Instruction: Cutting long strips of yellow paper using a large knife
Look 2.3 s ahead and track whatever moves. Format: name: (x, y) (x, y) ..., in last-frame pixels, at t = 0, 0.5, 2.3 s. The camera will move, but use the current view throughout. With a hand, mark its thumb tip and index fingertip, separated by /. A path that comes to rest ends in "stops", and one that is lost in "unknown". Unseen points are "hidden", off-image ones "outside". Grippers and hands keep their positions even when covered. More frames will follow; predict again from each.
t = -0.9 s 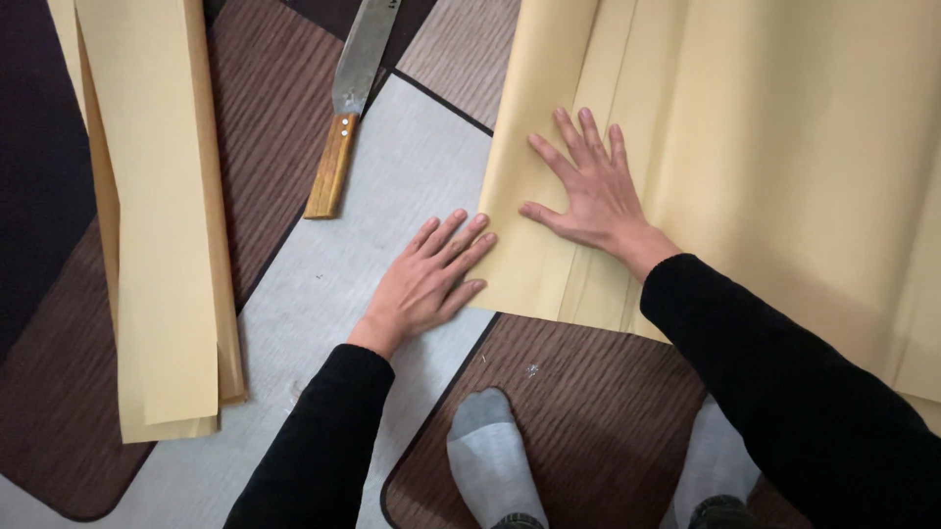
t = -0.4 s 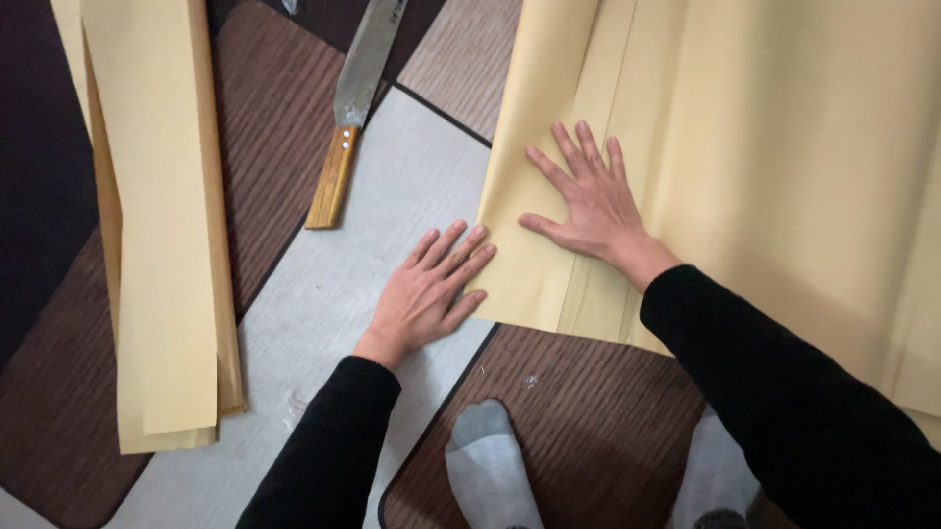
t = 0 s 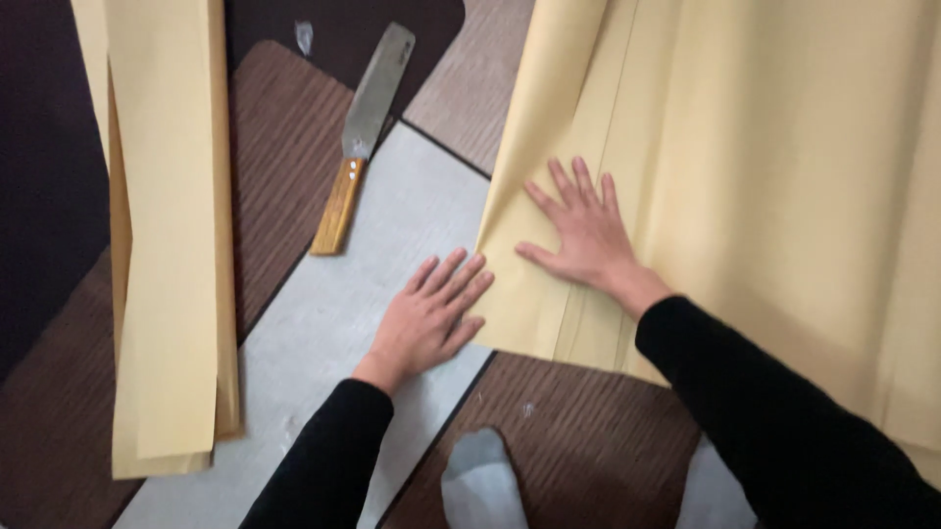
large yellow paper sheet: (718, 173) (724, 155) (696, 150)
right hand: (515, 250)/(525, 185) (496, 237)/(485, 199) (506, 154)/(514, 101)

